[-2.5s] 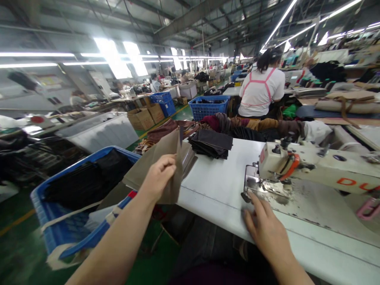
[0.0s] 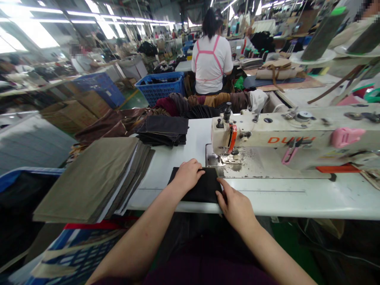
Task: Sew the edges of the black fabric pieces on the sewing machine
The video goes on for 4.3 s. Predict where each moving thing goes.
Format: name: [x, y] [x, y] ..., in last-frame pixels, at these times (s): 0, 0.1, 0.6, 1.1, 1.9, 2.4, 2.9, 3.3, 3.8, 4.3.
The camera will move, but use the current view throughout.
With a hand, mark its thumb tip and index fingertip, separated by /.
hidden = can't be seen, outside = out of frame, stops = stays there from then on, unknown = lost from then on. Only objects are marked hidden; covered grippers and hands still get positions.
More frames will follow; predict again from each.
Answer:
black fabric piece with olive backing: [196, 185] [196, 185] [195, 185] [192, 184] [197, 175] [197, 172] [197, 171] [196, 168] [198, 159] [198, 150]
left hand: [203, 172]/[201, 172] [204, 171]/[201, 171] [204, 171]/[201, 170] [207, 179]/[216, 174] [215, 176]/[223, 170] [215, 174]/[223, 168] [214, 173]/[222, 167] [212, 176]/[220, 169] [211, 180]/[220, 174] [212, 170]/[220, 164]
right hand: [220, 192]/[219, 180] [220, 192]/[217, 180] [220, 191]/[217, 181] [220, 190]/[217, 180] [224, 183]/[223, 173] [224, 181]/[223, 172] [224, 182]/[223, 172] [224, 182]/[222, 173] [224, 180]/[221, 172] [225, 177]/[222, 164]

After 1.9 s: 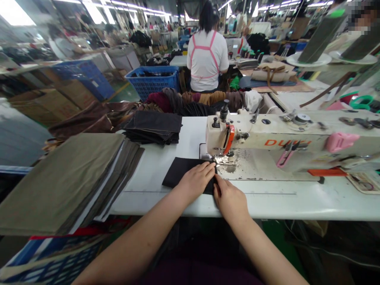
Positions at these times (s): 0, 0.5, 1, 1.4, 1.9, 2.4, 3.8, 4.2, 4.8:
black fabric piece with olive backing: [190, 176] [190, 173] [190, 172] [189, 169] [191, 159] [192, 150] [185, 154] [173, 181] [199, 189]
left hand: [208, 178]/[217, 171] [208, 175]/[217, 169] [207, 175]/[216, 168] [206, 177]/[214, 171] [205, 181]/[213, 176] [206, 171]/[214, 165] [193, 158]/[198, 150] [181, 175]/[180, 170] [186, 182]/[186, 171]
right hand: [217, 185]/[217, 175] [218, 183]/[217, 173] [218, 184]/[217, 174] [217, 184]/[216, 174] [218, 182]/[215, 173] [219, 179]/[216, 165] [221, 180]/[218, 167] [221, 181]/[219, 168] [227, 185]/[226, 188]

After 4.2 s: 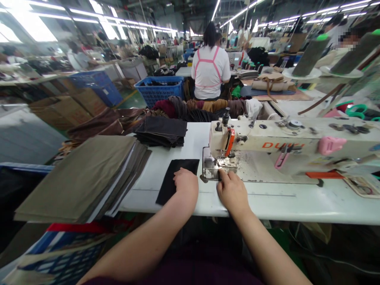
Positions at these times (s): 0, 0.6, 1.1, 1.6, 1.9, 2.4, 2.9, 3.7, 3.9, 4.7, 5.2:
black fabric piece with olive backing: [178, 180] [203, 188] [200, 184] [200, 184] [197, 184] [193, 185] [195, 181] [195, 179] [195, 179] [196, 172] [197, 162]
left hand: [186, 175]/[184, 171] [190, 181]/[190, 171] [192, 187]/[185, 167] [192, 188]/[188, 169] [194, 185]/[191, 168] [212, 186]/[218, 174] [214, 180]/[220, 170] [213, 177]/[219, 168] [212, 177]/[219, 168] [212, 187]/[217, 181] [208, 177]/[215, 171]
right hand: [223, 181]/[221, 169] [229, 184]/[227, 188] [222, 192]/[229, 199] [222, 194]/[228, 198] [219, 193]/[224, 192] [217, 194]/[223, 191] [219, 188]/[224, 188] [220, 185]/[222, 179] [220, 186]/[218, 177] [220, 182]/[219, 172] [220, 182]/[220, 172]

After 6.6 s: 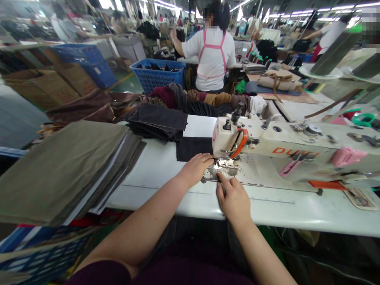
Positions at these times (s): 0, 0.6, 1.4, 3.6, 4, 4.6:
black fabric piece with olive backing: [196, 149] [200, 149] [180, 171] [167, 121] stops
left hand: [208, 166]/[216, 162] [189, 156]/[196, 146] [159, 179]/[172, 169] [167, 138]/[161, 125] [165, 138]/[158, 127] [160, 138]/[156, 129]
right hand: [220, 184]/[220, 173] [220, 185]/[219, 173] [222, 185]/[220, 174] [184, 156]/[192, 144] [172, 117]/[175, 120] [164, 120]/[165, 124]

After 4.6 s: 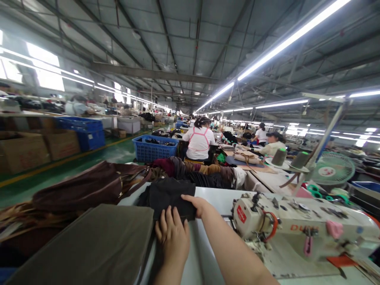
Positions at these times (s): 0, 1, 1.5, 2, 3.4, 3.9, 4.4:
black fabric piece with olive backing: [172, 197] [168, 193] [183, 182] [192, 178] stops
stack of black fabric pieces: [168, 201] [165, 199] [181, 187] [192, 180] stops
left hand: [182, 220]/[176, 209] [179, 228]/[172, 210] [184, 234]/[181, 212] [187, 236]/[184, 214] outside/[194, 269] outside/[190, 284] outside
right hand: [182, 197]/[181, 201] [177, 199]/[174, 200] [186, 187]/[187, 184] [187, 189]/[192, 184] unknown

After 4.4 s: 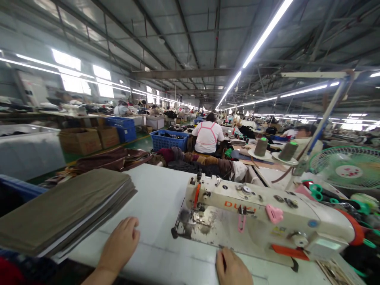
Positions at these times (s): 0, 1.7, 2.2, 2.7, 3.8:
black fabric piece with olive backing: [65, 206] [83, 197] [74, 193] hidden [162, 241]
left hand: [133, 230]/[137, 228] [75, 206]/[77, 203] [67, 186]/[68, 187] unknown

